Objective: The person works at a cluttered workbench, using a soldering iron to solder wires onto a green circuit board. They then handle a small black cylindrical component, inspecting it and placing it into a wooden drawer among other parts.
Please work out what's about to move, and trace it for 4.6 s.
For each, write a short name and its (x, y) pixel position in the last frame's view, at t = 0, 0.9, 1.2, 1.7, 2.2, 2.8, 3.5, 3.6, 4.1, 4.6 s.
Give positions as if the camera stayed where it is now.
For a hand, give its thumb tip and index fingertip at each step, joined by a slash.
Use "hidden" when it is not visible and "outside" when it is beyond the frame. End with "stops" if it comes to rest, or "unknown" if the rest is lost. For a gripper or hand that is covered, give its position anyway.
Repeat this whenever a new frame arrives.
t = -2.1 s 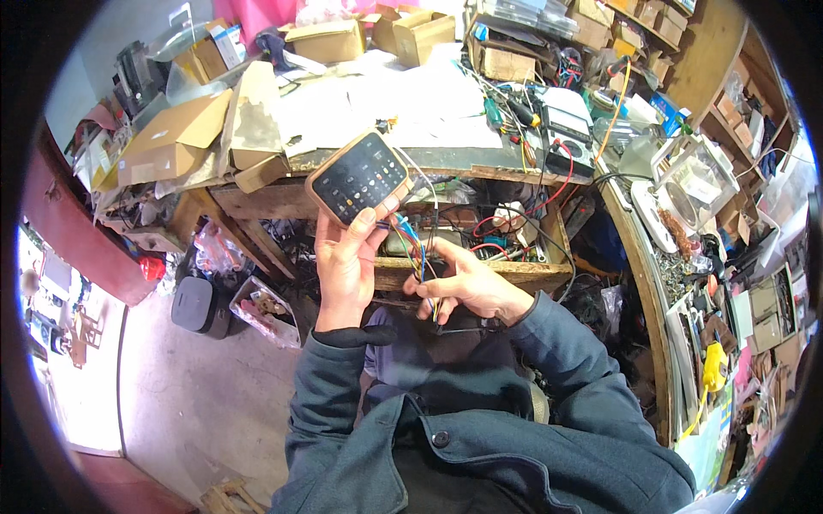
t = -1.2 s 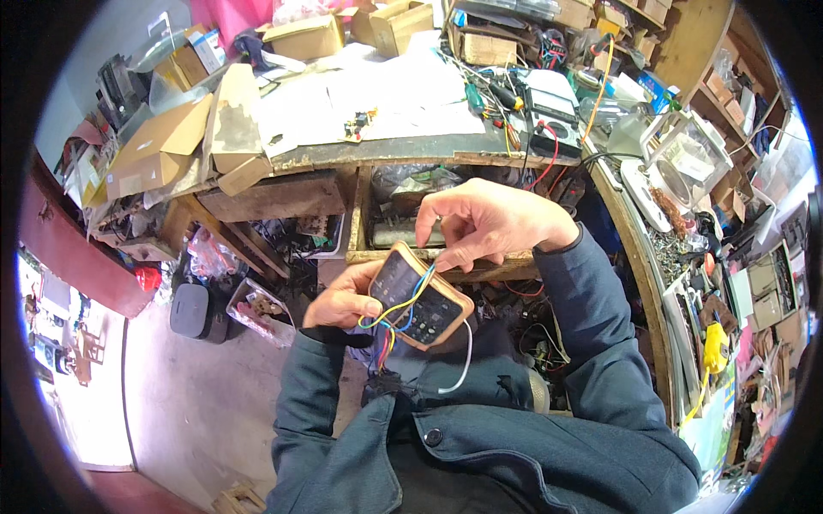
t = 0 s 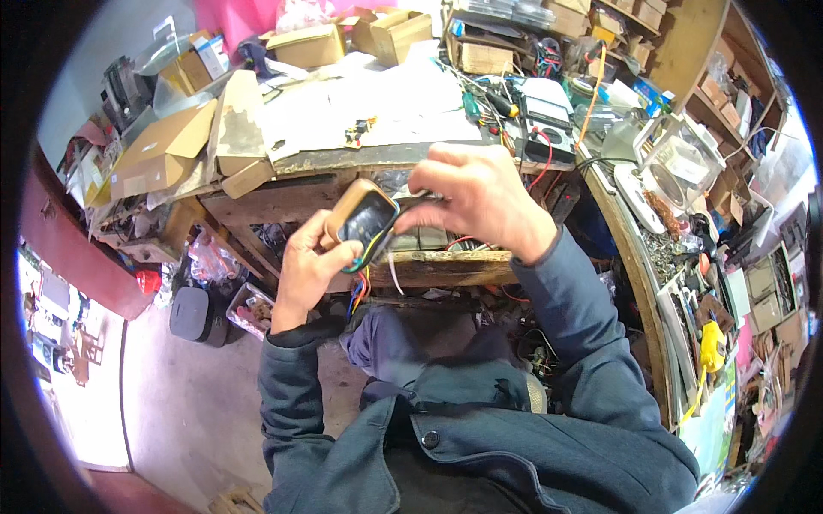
gold-rimmed black control panel with wires: (363, 221) (334, 99) (308, 45) (257, 116) (350, 250) (355, 229) (380, 241) (381, 239) (390, 257) (340, 271)
left hand: (357, 248)/(353, 236) (278, 164)/(287, 122) (289, 112)/(272, 69) (263, 153)/(250, 138) (316, 270)/(325, 240) (333, 255)/(341, 237) (363, 268)/(370, 251) (366, 266)/(372, 248) (382, 288)/(389, 277) (340, 299)/(341, 284)
right hand: (406, 222)/(423, 188) (347, 157)/(334, 140) (321, 153)/(324, 136) (422, 265)/(421, 249) (425, 225)/(417, 215) (435, 217)/(429, 221) (429, 241)/(429, 233) (436, 240)/(433, 231) (423, 266)/(415, 249) (425, 241)/(416, 234)

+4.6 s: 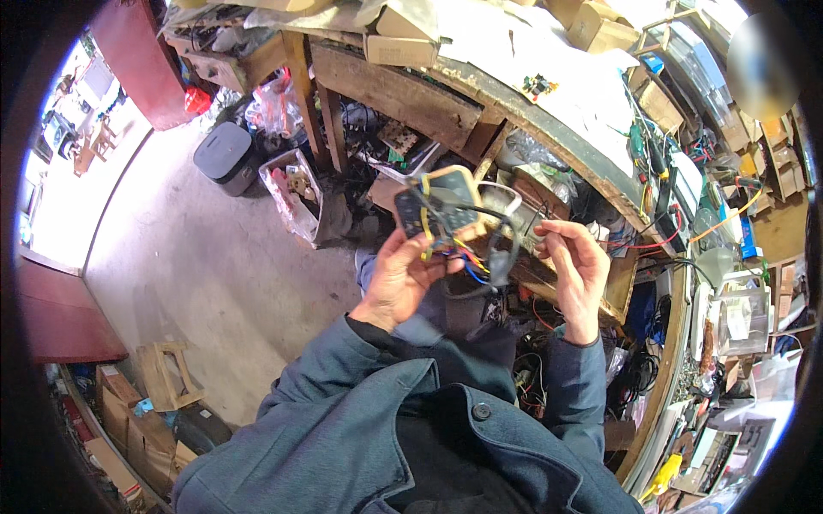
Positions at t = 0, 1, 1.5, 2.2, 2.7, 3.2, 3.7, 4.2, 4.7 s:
yellow and green circuit board: (539, 87) (539, 87) (539, 87) (539, 87) (539, 87) (539, 87) (528, 83) (492, 69) (362, 203)
left hand: (423, 236)/(431, 220) (403, 161)/(403, 153) (402, 134)/(399, 130) (414, 141)/(409, 141) (413, 161)/(409, 169) (478, 92)/(464, 95) (523, 97)/(504, 70) (453, 75)/(458, 73) (343, 225)/(352, 221)
right hand: (549, 238)/(544, 226) (423, 179)/(436, 181) (418, 191)/(430, 187) (419, 192)/(429, 187) (416, 186)/(423, 181) (421, 171)/(427, 168) (416, 162)/(428, 159) (424, 160)/(430, 158) (434, 179)/(443, 175)

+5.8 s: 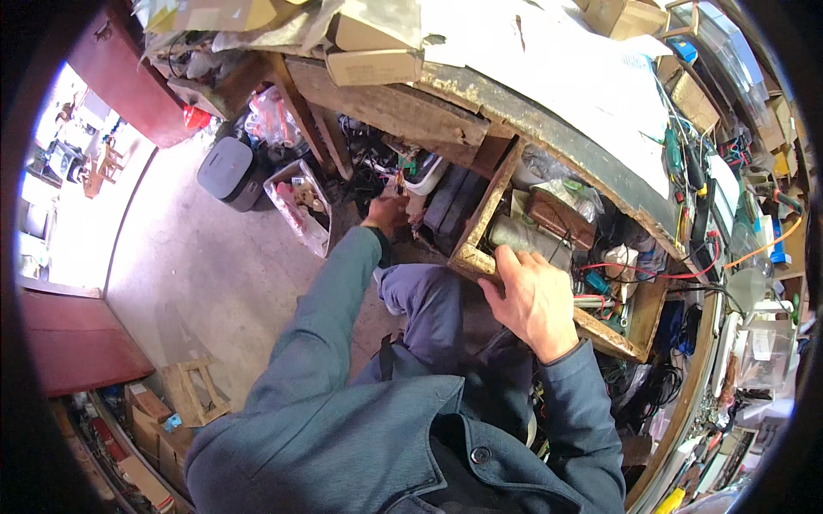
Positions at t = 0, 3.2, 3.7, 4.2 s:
yellow and green circuit board: (400, 184) (377, 169) (377, 169) hidden
left hand: (405, 198)/(405, 199) (482, 316)/(481, 316) (478, 315)/(477, 316) (470, 320)/(471, 318)

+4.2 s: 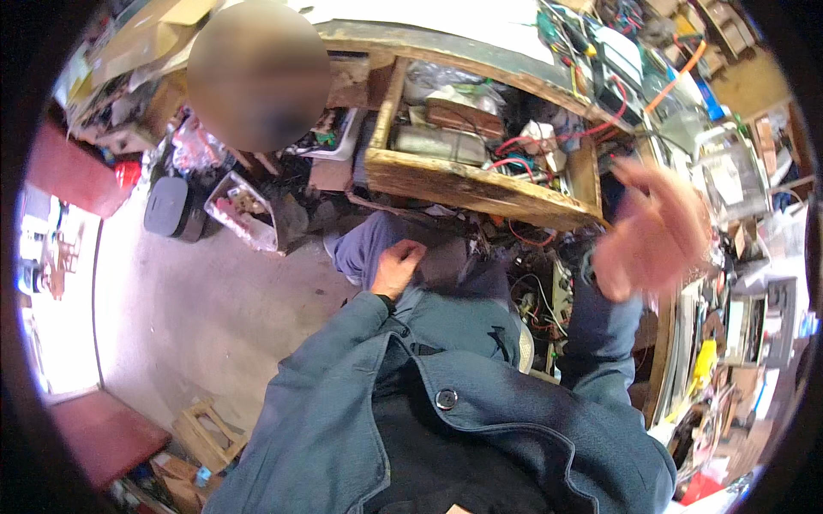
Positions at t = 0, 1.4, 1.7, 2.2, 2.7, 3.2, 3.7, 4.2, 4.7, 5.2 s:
left hand: (423, 248)/(424, 248) (436, 170)/(438, 153) (436, 170)/(436, 151) (438, 169)/(438, 151) (438, 169)/(438, 151) (435, 170)/(437, 150) (436, 171)/(436, 152) (434, 172)/(437, 153) (441, 173)/(442, 155) (441, 168)/(441, 153)
right hand: (649, 223)/(661, 201) (500, 194)/(528, 183) (500, 195)/(529, 182) (501, 195)/(529, 183) (503, 199)/(531, 179) (504, 201)/(532, 179) (502, 203)/(532, 177) (506, 207)/(530, 183) (606, 290)/(609, 288) (600, 305)/(600, 309)

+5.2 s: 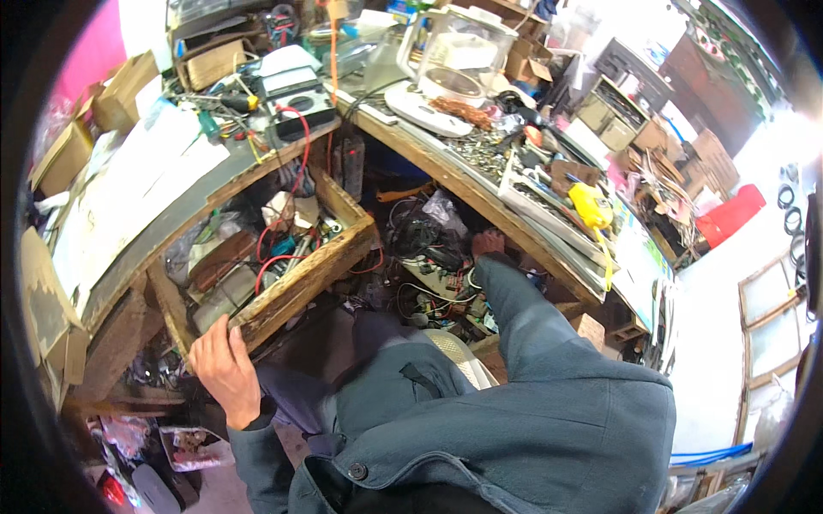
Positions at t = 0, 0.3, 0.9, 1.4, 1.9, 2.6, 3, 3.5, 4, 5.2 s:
small black flashlight body: hidden hidden (461, 208) (392, 213) (386, 252) (208, 262) (216, 279) (232, 282) (240, 283) (232, 285)
black flashlight end cap: hidden hidden hidden (422, 234) (346, 232) (241, 232) (240, 249) (238, 255) (253, 260) (247, 264)
left hand: (239, 322)/(231, 309) (244, 322)/(234, 308) (251, 322)/(237, 313) (253, 318)/(240, 318) (246, 315)/(241, 322) (203, 285)/(193, 267) (220, 291)/(205, 277) (234, 294)/(231, 282) (236, 292)/(235, 283) (227, 285)/(230, 282)
right hand: (490, 240)/(494, 240) (495, 244)/(497, 242) (469, 220)/(479, 217) (402, 234)/(404, 216) (397, 266)/(389, 248) (228, 260)/(220, 240) (234, 258)/(230, 249) (233, 258)/(230, 257) (234, 249)/(253, 257) (240, 259)/(236, 256)

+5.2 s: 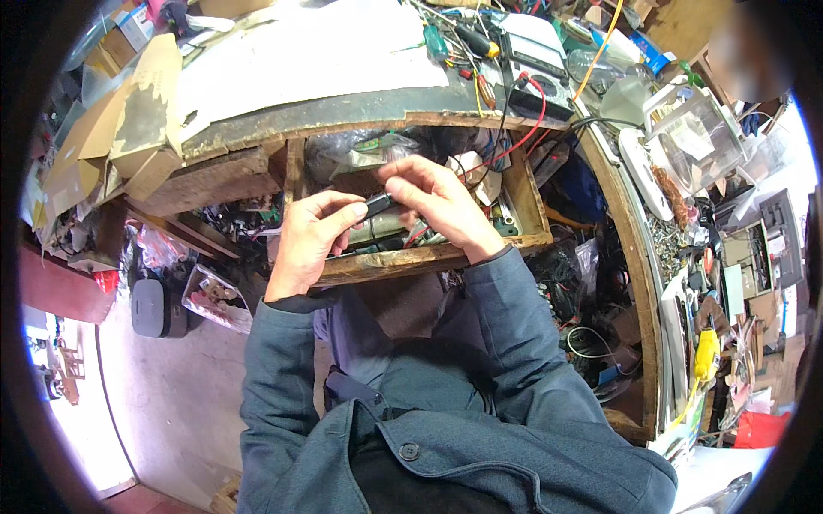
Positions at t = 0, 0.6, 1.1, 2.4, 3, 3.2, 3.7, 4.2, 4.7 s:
small black flashlight body: (364, 209) (360, 210) (361, 210) (350, 204) (352, 203) (354, 203) (353, 203) (348, 207) (355, 249)
black flashlight end cap: (392, 198) (386, 196) (391, 192) (403, 178) (413, 176) (415, 176) (413, 184) (406, 184) (403, 191)
left hand: (359, 207)/(362, 204) (353, 200)/(361, 206) (352, 198)/(362, 206) (345, 219)/(349, 191) (344, 216)/(352, 192) (345, 217)/(352, 194) (345, 219)/(351, 193) (341, 220)/(350, 198) (349, 258)/(361, 233)
right hand: (389, 190)/(385, 183) (388, 191)/(381, 184) (388, 189)/(381, 180) (411, 189)/(402, 161) (426, 174)/(406, 158) (427, 172)/(405, 162) (417, 183)/(405, 176) (408, 185)/(392, 176) (402, 193)/(383, 185)

